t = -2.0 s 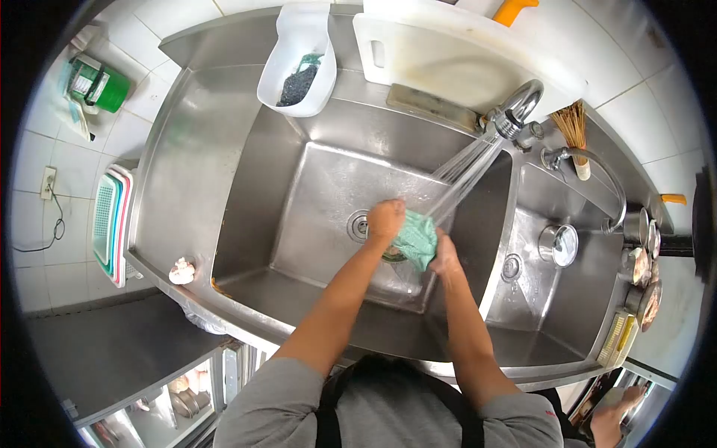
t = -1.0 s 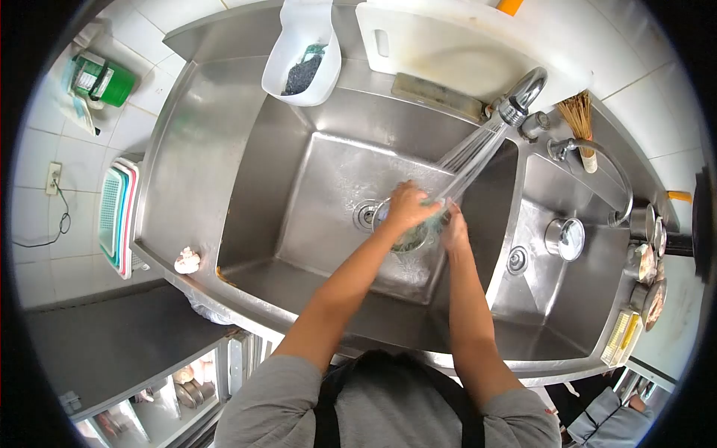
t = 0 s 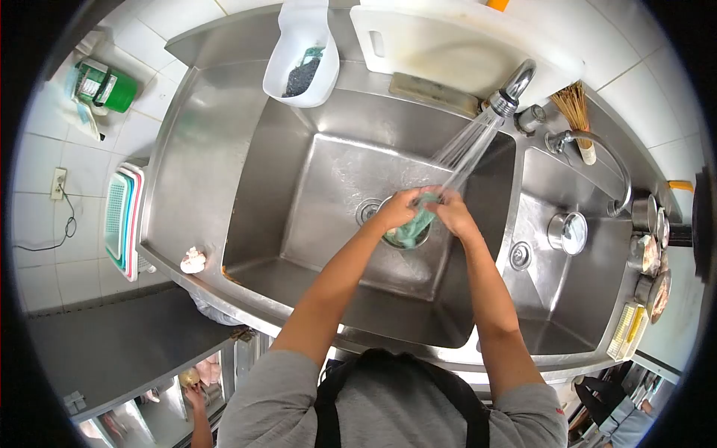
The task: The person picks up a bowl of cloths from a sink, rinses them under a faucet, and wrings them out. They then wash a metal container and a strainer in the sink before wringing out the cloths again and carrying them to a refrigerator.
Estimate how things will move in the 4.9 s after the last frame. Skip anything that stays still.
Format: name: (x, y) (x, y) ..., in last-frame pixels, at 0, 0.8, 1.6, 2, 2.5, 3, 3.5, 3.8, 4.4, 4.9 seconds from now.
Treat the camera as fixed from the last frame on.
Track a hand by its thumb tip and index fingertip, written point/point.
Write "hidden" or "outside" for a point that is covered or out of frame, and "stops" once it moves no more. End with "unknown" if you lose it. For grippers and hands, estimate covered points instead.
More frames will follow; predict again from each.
mint green cloth: (417, 221) (431, 206) (439, 199) (469, 187) (427, 197) (431, 217) (431, 204) (438, 199) (411, 215) (268, 239)
left hand: (417, 203)/(422, 190) (424, 193)/(424, 192) (424, 196)/(425, 176) (433, 200)/(426, 178) (412, 168)/(430, 173) (450, 209)/(456, 197) (438, 187)/(436, 182) (442, 182)/(441, 178) (423, 226)/(424, 218) (357, 222)/(354, 227)
right hand: (429, 205)/(429, 193) (452, 208)/(453, 202) (453, 181)/(455, 178) (499, 176)/(496, 173) (443, 189)/(431, 187) (437, 220)/(412, 217) (435, 204)/(425, 201) (455, 183)/(430, 187) (398, 235)/(395, 234) (364, 263)/(366, 251)

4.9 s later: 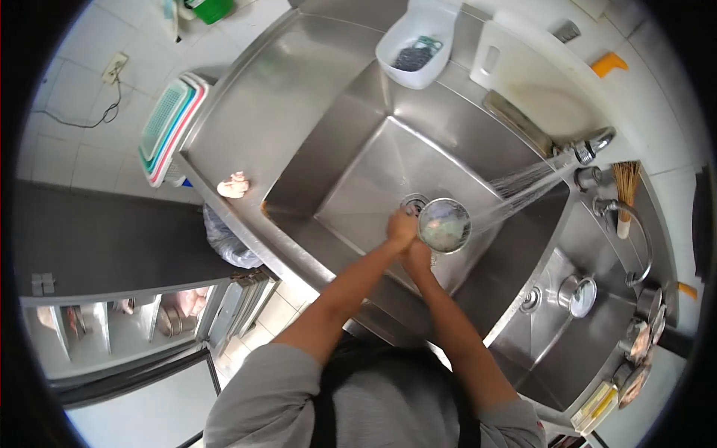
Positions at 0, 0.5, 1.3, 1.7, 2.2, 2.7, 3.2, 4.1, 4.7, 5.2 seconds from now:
mint green cloth: (329, 190) (236, 178) (224, 164) stops
peach cloth: hidden hidden (444, 240) (461, 235) (495, 226) (499, 224) (472, 228) (479, 208) (497, 218) (497, 210)
left hand: (412, 208)/(406, 213) (241, 176)/(231, 166) (424, 226)/(424, 221) (449, 216)/(444, 217) (497, 225)/(495, 220) (495, 214)/(490, 213) (488, 194)/(481, 196) (518, 220)/(509, 218) (517, 215)/(505, 217) (487, 185)/(475, 188)
right hand: (401, 249)/(406, 238) (437, 245)/(436, 236) (432, 245)/(436, 246) (486, 226)/(486, 216) (487, 206)/(473, 204) (488, 204)/(476, 200) (485, 208)/(474, 203) (499, 201)/(491, 200) (497, 205)/(495, 200) (516, 217)/(511, 216)

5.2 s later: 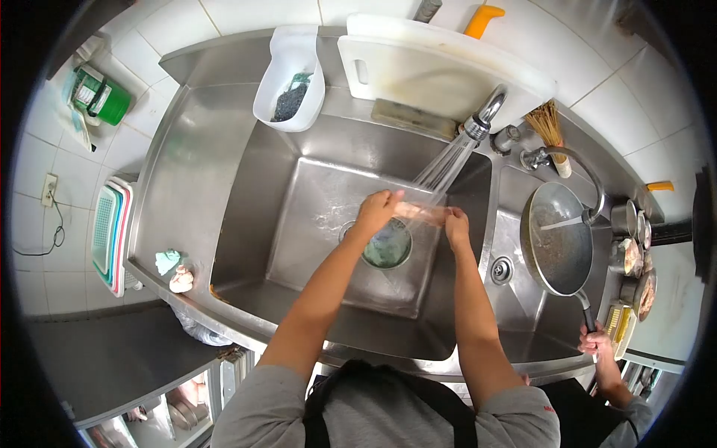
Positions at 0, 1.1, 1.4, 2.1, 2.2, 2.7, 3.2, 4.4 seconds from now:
peach cloth: (420, 213) (423, 199) (447, 194) (422, 210) (425, 216) (282, 238) (170, 256) (172, 274)
pale green cloth: hidden (392, 258) (392, 258) (392, 258) (392, 258) (392, 258) (378, 254) (414, 197)
left hand: (399, 196)/(390, 202) (419, 204)/(418, 175) (428, 213)/(420, 180) (425, 184)/(431, 176) (440, 197)/(449, 180) (405, 189)/(409, 193) (187, 241)/(173, 230) (432, 197)/(425, 197)
right hand: (445, 210)/(440, 210) (431, 190)/(428, 189) (471, 174)/(465, 174) (431, 194)/(420, 192) (425, 201)/(414, 198) (397, 219)/(403, 214) (391, 262)/(390, 251) (417, 190)/(400, 192)

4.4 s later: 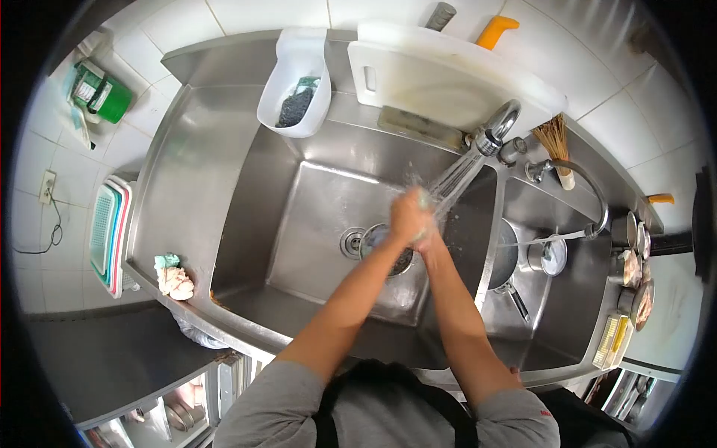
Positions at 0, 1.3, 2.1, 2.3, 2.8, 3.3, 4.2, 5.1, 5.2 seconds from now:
pale green cloth: (423, 213) (429, 220) (424, 234) (433, 235) (431, 241) (424, 237) (448, 229) (435, 236) (443, 244)
left hand: (438, 209)/(431, 209) (424, 211)/(408, 204) (427, 181)/(416, 192) (423, 192)/(424, 201) (446, 210)/(437, 209) (392, 215)/(384, 217) (412, 228)/(412, 208) (424, 206)/(424, 203) (437, 216)/(437, 206)
right hand: (422, 201)/(405, 202) (436, 213)/(434, 204) (424, 213)/(419, 215) (426, 210)/(427, 208) (429, 203)/(411, 204) (428, 217)/(423, 221) (459, 214)/(463, 212) (439, 215)/(428, 212) (446, 219)/(419, 215)

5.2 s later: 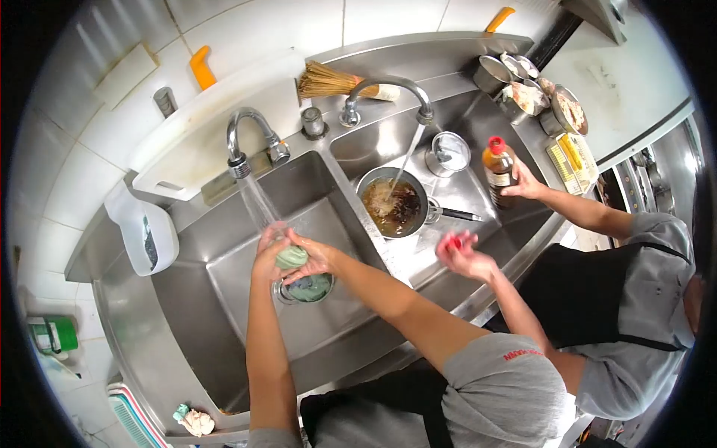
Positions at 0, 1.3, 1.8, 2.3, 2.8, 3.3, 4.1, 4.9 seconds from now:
pale green cloth: (292, 258) (288, 263) (222, 371) (190, 434) stops
green cloth: (309, 290) (309, 290) (309, 290) (297, 297) (287, 283) (297, 258) hidden (302, 258)
left hand: (282, 236)/(281, 227) (285, 240)/(289, 235) (270, 304)/(274, 306) (193, 422)/(185, 421) (259, 269)/(269, 266) (296, 252)/(293, 258) (290, 256)/(291, 251) (282, 256)/(280, 241)
right hand: (289, 233)/(275, 245) (277, 273)/(280, 275) (300, 323)/(295, 314) (316, 303)/(310, 294) (275, 276)/(277, 277) (281, 259)/(275, 269) (290, 253)/(296, 253) (286, 246)/(289, 236)

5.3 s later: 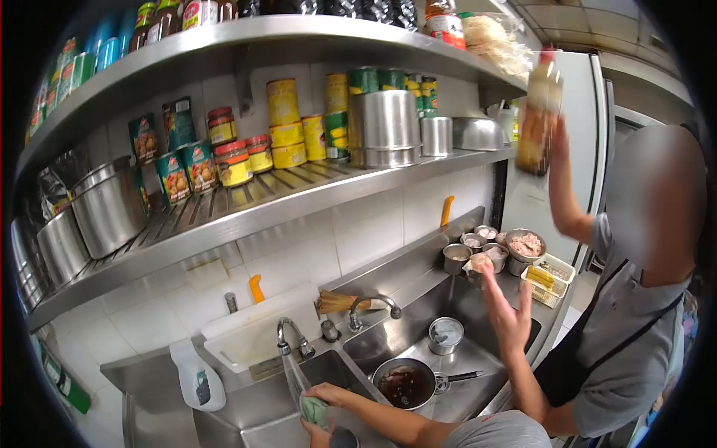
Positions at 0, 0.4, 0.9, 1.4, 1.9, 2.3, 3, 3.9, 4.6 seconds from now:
green cloth: (315, 411) (295, 399) (320, 415) (307, 398) (322, 417) (329, 417) (319, 412) hidden hidden
left hand: (305, 410)/(317, 403) (311, 404)/(309, 407) (311, 415)/(310, 420) (328, 417)/(322, 413) (307, 414)/(309, 409) (317, 407)/(316, 405) (303, 399)/(310, 397) outside outside
right hand: (303, 395)/(303, 399) (513, 379)/(492, 382) (321, 400)/(326, 406) (317, 389)/(317, 390) (329, 414)/(334, 414) (328, 405)/(325, 414) (319, 401)/(315, 405) outside outside/(337, 445)

